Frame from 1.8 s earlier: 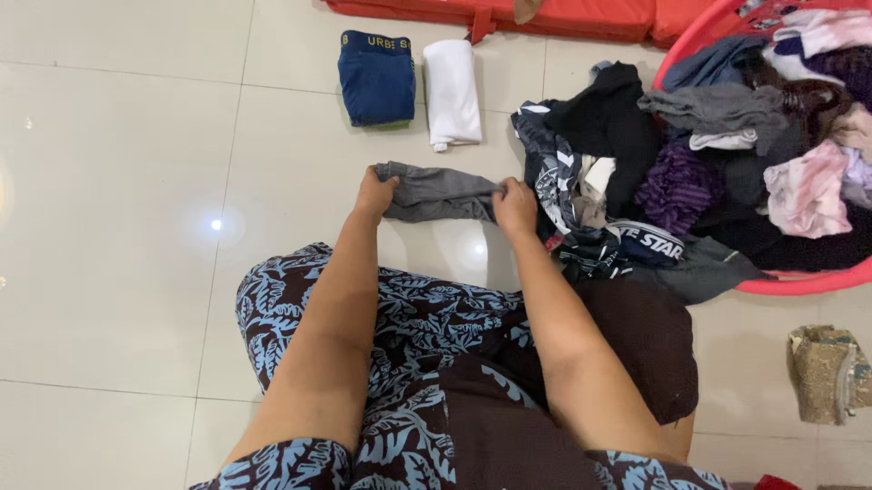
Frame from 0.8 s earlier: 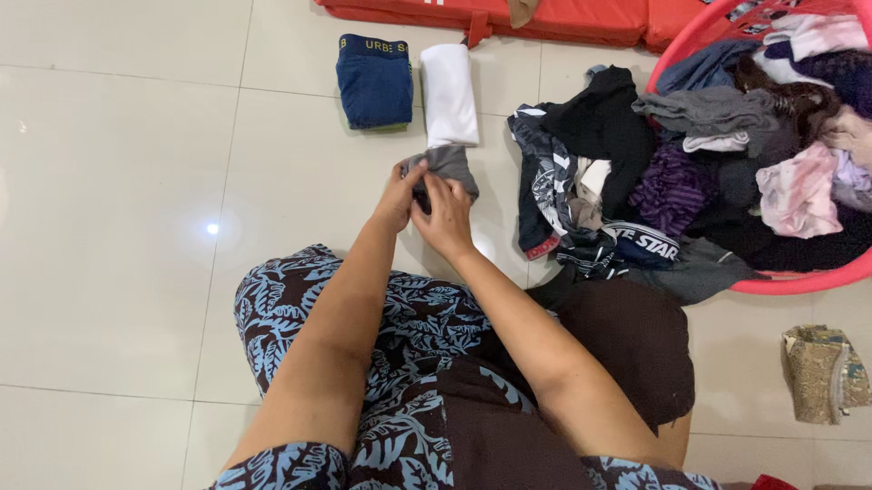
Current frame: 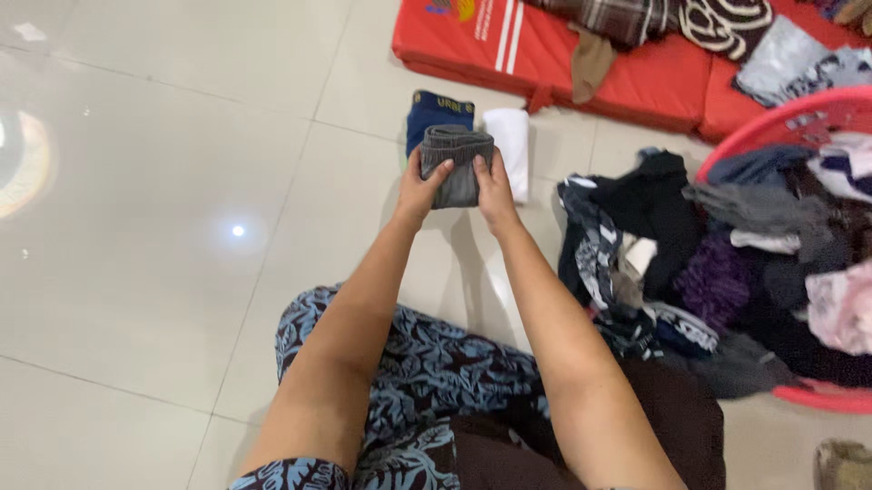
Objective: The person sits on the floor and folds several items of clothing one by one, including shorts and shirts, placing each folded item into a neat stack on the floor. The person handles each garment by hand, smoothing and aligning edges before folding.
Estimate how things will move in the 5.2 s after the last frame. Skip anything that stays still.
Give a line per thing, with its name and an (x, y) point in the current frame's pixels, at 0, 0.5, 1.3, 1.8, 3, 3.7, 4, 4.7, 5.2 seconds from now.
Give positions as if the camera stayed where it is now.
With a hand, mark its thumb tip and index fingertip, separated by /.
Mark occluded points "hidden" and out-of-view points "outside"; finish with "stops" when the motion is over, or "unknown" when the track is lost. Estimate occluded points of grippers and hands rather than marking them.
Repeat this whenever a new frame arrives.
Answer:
gray boxer shorts: (456, 163) (424, 128) (446, 135) stops
purple striped boxer briefs: (711, 278) (711, 278) (711, 278) (711, 278) (528, 255) (483, 243) (502, 261) (514, 289) (524, 275)
left hand: (450, 163)/(431, 141) (408, 131)/(392, 100) (430, 136)/(406, 109) (569, 250)/(573, 226) (479, 239)/(485, 226) (479, 299)/(481, 263) (502, 258)/(499, 235) (509, 258)/(510, 233) (498, 252)/(495, 222)
right hand: (479, 156)/(478, 140) (444, 130)/(458, 108) (522, 170)/(549, 144) (667, 246)/(720, 253) (601, 219)/(600, 210) (491, 300)/(488, 280) (507, 258)/(518, 240) (519, 256)/(525, 238) (567, 244)/(566, 232)

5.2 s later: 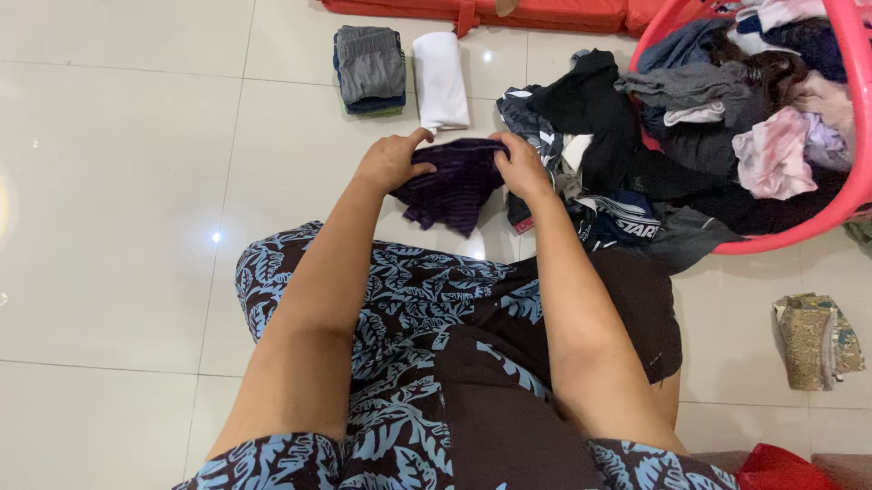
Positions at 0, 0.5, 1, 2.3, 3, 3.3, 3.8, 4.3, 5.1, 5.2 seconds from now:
purple striped boxer briefs: (452, 181) (457, 168) (449, 147) (450, 126) (413, 155) (425, 153) (452, 142) (441, 154) (444, 146) (445, 147)
left hand: (432, 170)/(425, 142) (416, 144)/(411, 135) (378, 116)/(380, 106) (361, 99)/(370, 91) (431, 193)/(429, 174) (426, 124)/(420, 121) (389, 42)/(397, 52) (406, 175)/(409, 177) (387, 159)/(378, 136) (394, 169)/(368, 139)
right hand: (495, 152)/(493, 141) (508, 137)/(515, 126) (532, 120)/(528, 107) (526, 136)/(512, 132) (436, 184)/(435, 176) (449, 190)/(452, 171) (511, 143)/(497, 128) (445, 223)/(454, 207) (478, 175)/(477, 175) (472, 176)/(485, 172)

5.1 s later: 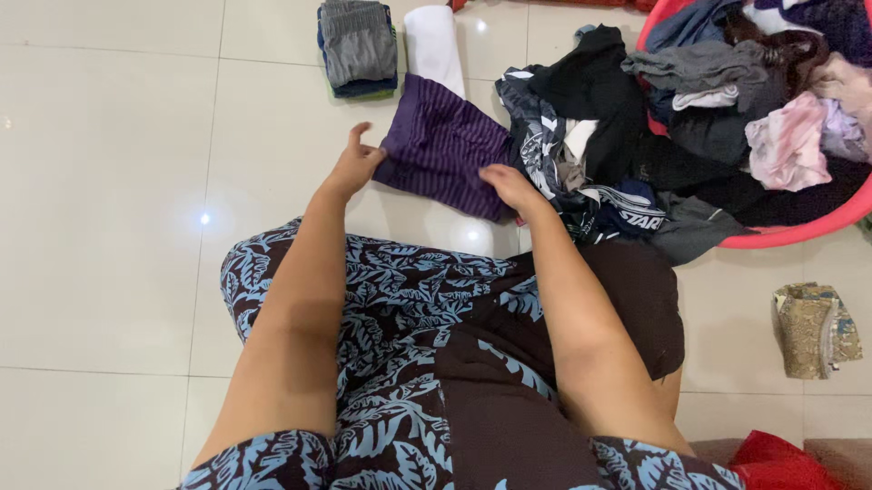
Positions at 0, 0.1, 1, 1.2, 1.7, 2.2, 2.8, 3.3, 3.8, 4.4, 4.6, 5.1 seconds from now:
purple striped boxer briefs: (444, 147) (445, 147) (435, 157) (431, 160) (428, 175) (426, 186) (432, 192) (425, 183) (423, 182) (392, 137) (383, 127) (349, 57)
left hand: (384, 161)/(373, 135) (391, 170)/(363, 138) (363, 190)/(355, 188) (371, 188)/(354, 179) (392, 145)/(372, 129) (374, 165)/(381, 154) (441, 236)/(444, 194) (402, 148)/(412, 161) (401, 182)/(394, 164) (380, 134)/(385, 126) (361, 116)/(365, 102) (357, 65)/(347, 20)
right hand: (480, 176)/(478, 175) (474, 177)/(487, 171) (461, 208)/(467, 187) (460, 210)/(484, 191) (461, 156)/(469, 128) (484, 177)/(482, 161) (475, 200)/(484, 185) (436, 151)/(447, 141) (437, 180)/(442, 185) (380, 177)/(388, 159) (404, 123)/(423, 110) (372, 60)/(383, 24)

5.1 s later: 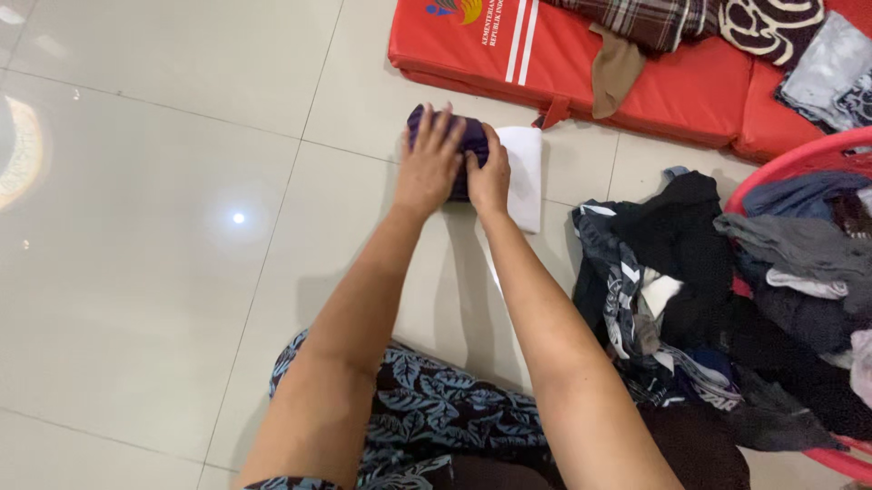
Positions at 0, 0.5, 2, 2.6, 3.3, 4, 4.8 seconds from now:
purple striped boxer briefs: (451, 150) (441, 143) (470, 140) stops
black shorts: (670, 241) (670, 241) (611, 277) (596, 279) (506, 278) (507, 268) (534, 310)
left hand: (457, 160)/(458, 121) (457, 153)/(450, 115) (530, 237)/(544, 237) (522, 229)/(531, 213) (405, 228)/(411, 213) (465, 267)/(442, 237) (473, 253)/(465, 230)
right hand: (470, 153)/(488, 123) (463, 154)/(478, 118) (540, 296)/(536, 286) (637, 274)/(635, 250) (548, 313)/(543, 295) (533, 278)/(548, 256) (608, 305)/(602, 279)

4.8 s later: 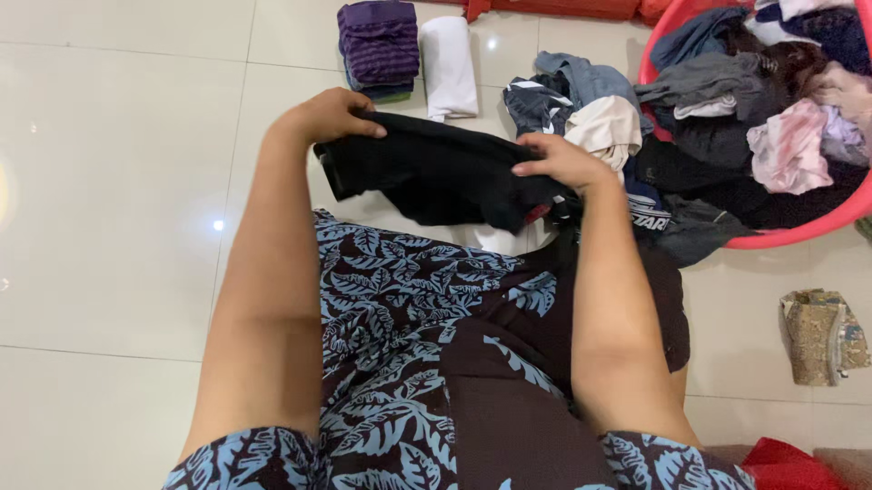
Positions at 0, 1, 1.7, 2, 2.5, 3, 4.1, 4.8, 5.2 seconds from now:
black shorts: (439, 171) (421, 158) (425, 174) (423, 173) (424, 172) (417, 170) (409, 170) (410, 156) (411, 173)
left hand: (379, 135)/(371, 118) (376, 206)/(382, 196) (352, 154)/(350, 136) (380, 146)/(371, 141) (385, 215)/(387, 153) (359, 164)/(312, 135) (376, 169)/(353, 158) (391, 146)/(380, 151) (395, 168)/(377, 158)
right hand: (519, 174)/(513, 154) (478, 211)/(468, 200) (500, 168)/(501, 163) (480, 168)/(485, 148) (461, 175)/(496, 142) (475, 171)/(500, 153) (440, 158)/(454, 131) (390, 194)/(391, 166) (417, 172)/(425, 167)

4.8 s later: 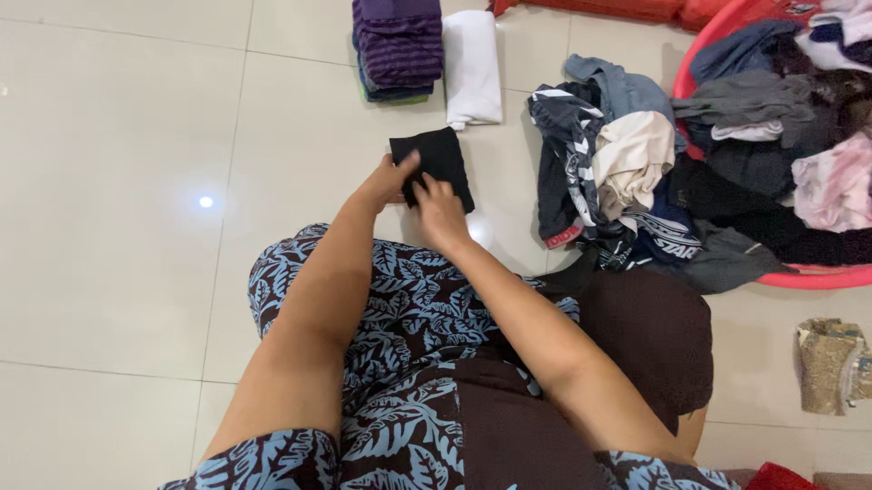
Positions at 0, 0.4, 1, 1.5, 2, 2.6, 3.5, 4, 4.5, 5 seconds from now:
black shorts: (433, 166) (432, 182) (426, 133) (409, 48) (385, 54) (414, 54) stops
cream garment: (631, 162) (631, 162) (631, 162) (631, 162) (631, 162) (631, 162) (564, 174) (479, 196) (479, 192) (479, 174)
left hand: (414, 155)/(400, 158) (415, 176)/(396, 164) (404, 132)/(420, 126) (376, 55)/(334, 28) (385, 61)/(365, 18) (390, 57)/(362, 6) (530, 208)/(516, 135) (451, 170)/(436, 133) (416, 206)/(417, 182) (393, 158)/(386, 144)
right hand: (412, 208)/(414, 180) (441, 185)/(448, 178) (438, 155)/(491, 132) (440, 52)/(463, 6) (408, 59)/(414, 17) (490, 120)/(508, 84) (596, 163)/(571, 147) (590, 142)/(581, 146) (461, 265)/(451, 230) (531, 195)/(535, 177)

